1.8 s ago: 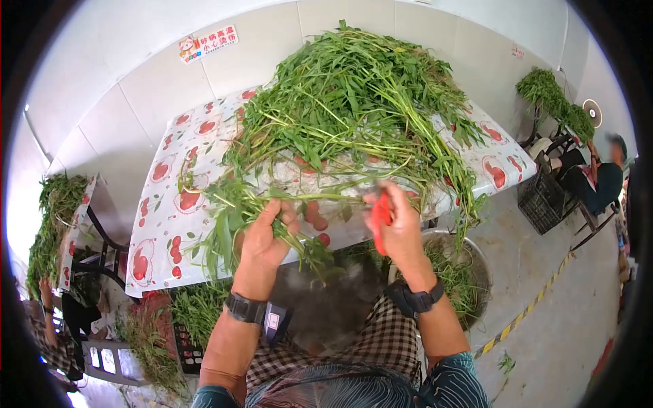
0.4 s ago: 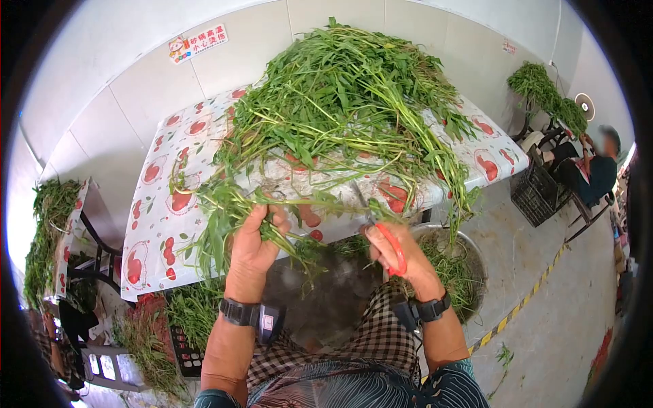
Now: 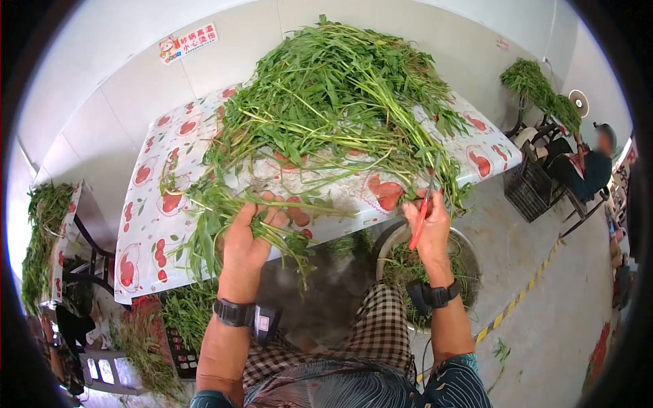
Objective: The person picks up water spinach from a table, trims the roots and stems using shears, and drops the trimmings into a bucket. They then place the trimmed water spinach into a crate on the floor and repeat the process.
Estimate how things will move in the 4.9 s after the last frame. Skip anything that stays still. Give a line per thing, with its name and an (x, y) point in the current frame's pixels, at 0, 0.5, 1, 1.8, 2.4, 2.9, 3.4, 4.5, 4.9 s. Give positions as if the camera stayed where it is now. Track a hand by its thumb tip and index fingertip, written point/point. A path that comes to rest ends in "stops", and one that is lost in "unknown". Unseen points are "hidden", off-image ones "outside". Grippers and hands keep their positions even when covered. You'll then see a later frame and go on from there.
red-handled shears: (423, 207) (423, 179) (456, 234) (448, 259) (487, 279) (491, 290) (487, 279) (496, 277) (402, 206)
leafy bunch of water spinach: (240, 219) (243, 218) (241, 217) (325, 173) (317, 159) (341, 152) (336, 113) (360, 136) (355, 121)
long thin green stems: (393, 173) (395, 170) (407, 195) (408, 206) (427, 234) (435, 242) (436, 251) (436, 257) (384, 188)
left hand: (250, 202)/(261, 196) (250, 201)/(259, 199) (250, 200)/(258, 199) (338, 155)/(350, 159) (322, 138)/(330, 143) (360, 157)/(338, 160) (348, 131)/(346, 128) (356, 149)/(360, 133) (358, 144)/(362, 137)
right hand: (407, 206)/(419, 195) (420, 186)/(434, 171) (450, 233)/(457, 220) (442, 258)/(446, 242) (480, 275)/(486, 262) (486, 291)/(490, 277) (483, 279)/(489, 266) (492, 274)/(499, 264) (393, 205)/(399, 192)

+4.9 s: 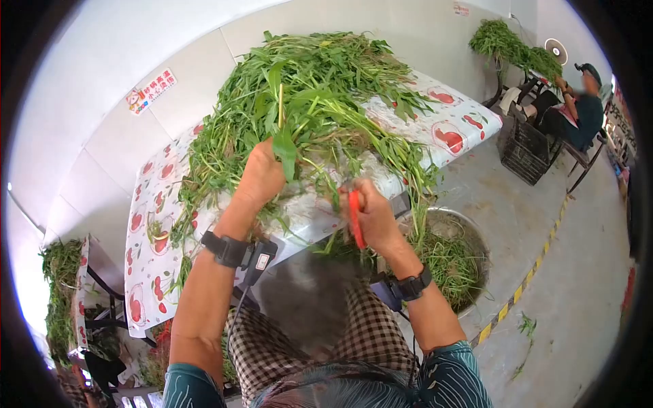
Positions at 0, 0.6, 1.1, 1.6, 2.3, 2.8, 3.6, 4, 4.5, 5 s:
red-handled shears: (354, 207) (436, 214) (488, 198) (529, 218) (495, 230) (496, 234) (542, 255) (516, 240) (453, 225) (439, 210)
leafy bunch of water spinach: (281, 138) (293, 138) (251, 162) (234, 146) (242, 149) (311, 173) (275, 183) (276, 182) (250, 180) (291, 204)
long thin green stems: (332, 194) (378, 220) (403, 201) (433, 219) (422, 261) (429, 267) (471, 269) (469, 263) hidden hidden
left hand: (288, 159)/(292, 151) (288, 157)/(287, 141) (244, 184)/(241, 174) (236, 158)/(230, 143) (254, 159)/(248, 150) (319, 204)/(319, 179) (265, 196)/(269, 177) (268, 198)/(269, 183) (262, 188)/(267, 182) (291, 193)/(300, 194)
right hand: (344, 208)/(349, 193) (421, 220)/(422, 207) (474, 190)/(478, 180) (518, 215)/(520, 207) (483, 228)/(485, 220) (485, 232)/(483, 223) (535, 254)/(539, 246) (511, 236)/(518, 229) (445, 217)/(457, 205) (434, 209)/(443, 195)

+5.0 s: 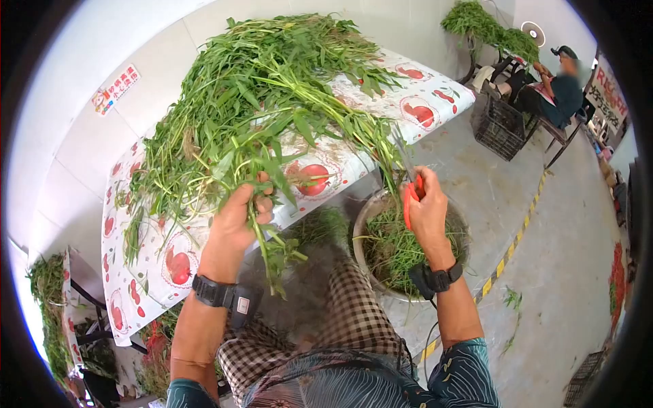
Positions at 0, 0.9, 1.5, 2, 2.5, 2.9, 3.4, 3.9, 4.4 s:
red-handled shears: (411, 185) (366, 142) (387, 130) (415, 181) (570, 252) (511, 276) (427, 221) (427, 206) (411, 187)
leafy bunch of water spinach: (253, 189) (266, 180) (323, 165) (327, 126) (311, 137) (309, 141) (313, 152) (324, 158) (322, 160)
long pale grass stalks: (332, 107) (316, 100) (297, 97) (294, 120) (496, 159) (458, 253) hidden hidden hidden
long thick water spinach stalks: hidden hidden hidden hidden hidden hidden (349, 114) (363, 119) (361, 115)
left hand: (251, 177)/(261, 177) (279, 171)/(289, 171) (337, 146)/(348, 143) (347, 117)/(349, 113) (320, 119)/(326, 114) (316, 122)/(323, 117) (320, 133)/(332, 132) (338, 142)/(343, 142) (334, 143)/(341, 145)
right hand: (406, 185)/(414, 169) (368, 145)/(371, 132) (371, 145)/(369, 119) (396, 203)/(390, 168) (571, 243)/(573, 236) (512, 268)/(517, 266) (414, 213)/(425, 204) (414, 202)/(418, 197) (398, 178)/(402, 171)

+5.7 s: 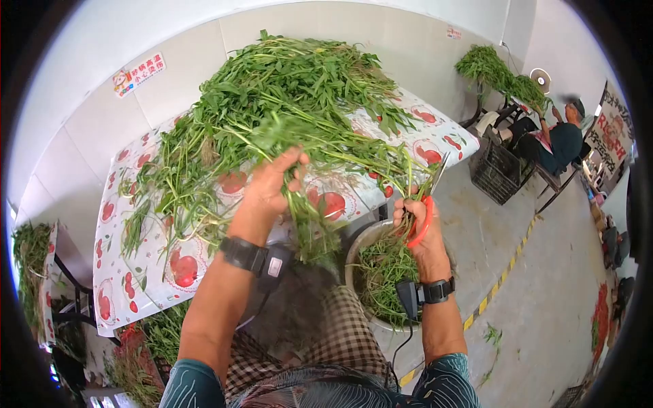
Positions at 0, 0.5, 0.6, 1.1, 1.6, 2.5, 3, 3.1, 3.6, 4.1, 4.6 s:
red-handled shears: (425, 206) (403, 222) (405, 221) (420, 207) (411, 213) (412, 148) (410, 133) (411, 135) (463, 157) (357, 228) (390, 216)
leafy bunch of water spinach: (291, 175) (347, 208) (348, 208) (322, 209) (331, 221) (229, 179) (134, 188) (149, 194) (239, 246) (316, 241) (277, 222)
long thick water spinach stalks: (362, 153) (347, 155) (351, 155) (367, 159) (358, 158) (324, 141) (296, 131) (307, 135) (363, 158) stops
thin leafy green stalks: hidden hidden hidden hidden hidden hidden hidden hidden (295, 211) (340, 239) (356, 206)
left hand: (293, 150)/(298, 152) (372, 204)/(378, 208) (375, 203)/(383, 208) (335, 196)/(337, 207) (348, 225)/(349, 222) (229, 156)/(234, 162) (129, 171)/(133, 171) (154, 189)/(158, 187) (259, 259)/(264, 254) (344, 260)/(340, 252) (289, 242)/(286, 231)
right hand: (409, 202)/(408, 189) (383, 224)/(376, 211) (383, 226)/(376, 214) (403, 206)/(402, 197) (392, 211)/(393, 201) (400, 141)/(398, 139) (401, 130)/(399, 128) (401, 129)/(400, 129) (452, 149)/(459, 157) (344, 221)/(335, 222) (371, 214)/(367, 204)

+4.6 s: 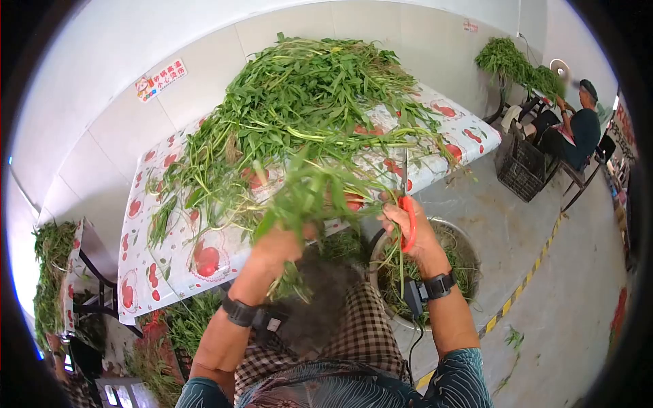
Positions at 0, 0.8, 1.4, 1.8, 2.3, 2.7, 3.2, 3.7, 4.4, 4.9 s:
red-handled shears: (406, 208) (463, 241) (531, 323) (509, 318) (481, 278) (496, 274) (500, 270) (457, 319) (439, 314) (425, 285)
leafy bunch of water spinach: (296, 214) (310, 146) (297, 149) (297, 148) (299, 151) (296, 153) (279, 154) (169, 233) (210, 231) (204, 216)
thin leafy green stalks: (372, 199) (405, 206) (496, 252) (490, 305) (461, 257) hidden hidden hidden hidden hidden
left hand: (307, 234)/(305, 223) (329, 138)/(324, 139) (311, 139)/(314, 141) (311, 139)/(312, 142) (313, 139)/(314, 141) (310, 139)/(313, 140) (287, 130)/(292, 132) (172, 220)/(178, 225) (206, 228)/(212, 239) (208, 221)/(206, 221)
right hand: (387, 206)/(383, 197) (450, 244)/(445, 234) (529, 316)/(528, 312) (505, 313)/(505, 310) (484, 267)/(483, 267) (489, 265)/(493, 263) (491, 261)/(494, 258) (450, 316)/(453, 316) (434, 309)/(436, 310) (424, 283)/(426, 283)

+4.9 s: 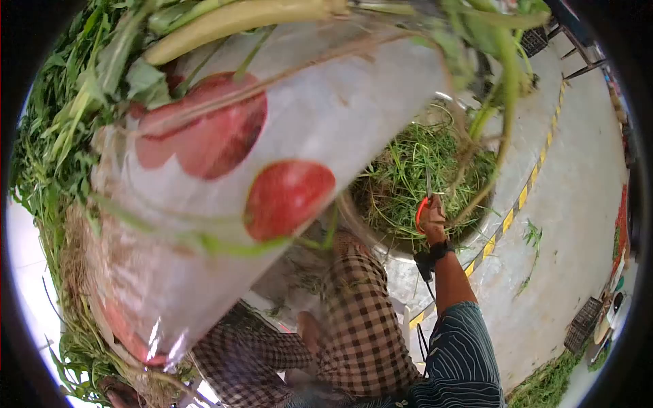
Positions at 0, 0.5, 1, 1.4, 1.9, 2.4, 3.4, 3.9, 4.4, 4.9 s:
red-handled shears: (425, 204) (443, 215) (466, 230) (489, 246) (584, 338) (564, 385) (477, 386) (511, 357) outside outside
leafy bunch of water spinach: (92, 372) (100, 384) (108, 395) (115, 404) hidden hidden hidden hidden hidden hidden
single water spinach sprig: hidden hidden hidden (470, 175) hidden hidden outside hidden hidden hidden
left hand: (98, 379)/(98, 364) (96, 370)/(95, 354) (102, 381)/(100, 365) (114, 399)/(112, 383) unknown
right hand: (423, 202)/(427, 200) (401, 189)/(408, 184) (417, 207)/(420, 200) (477, 239)/(485, 226) (573, 336)/(600, 316) (551, 386)/(576, 383) (490, 402)/(456, 365) (530, 359)/(503, 333) outside outside

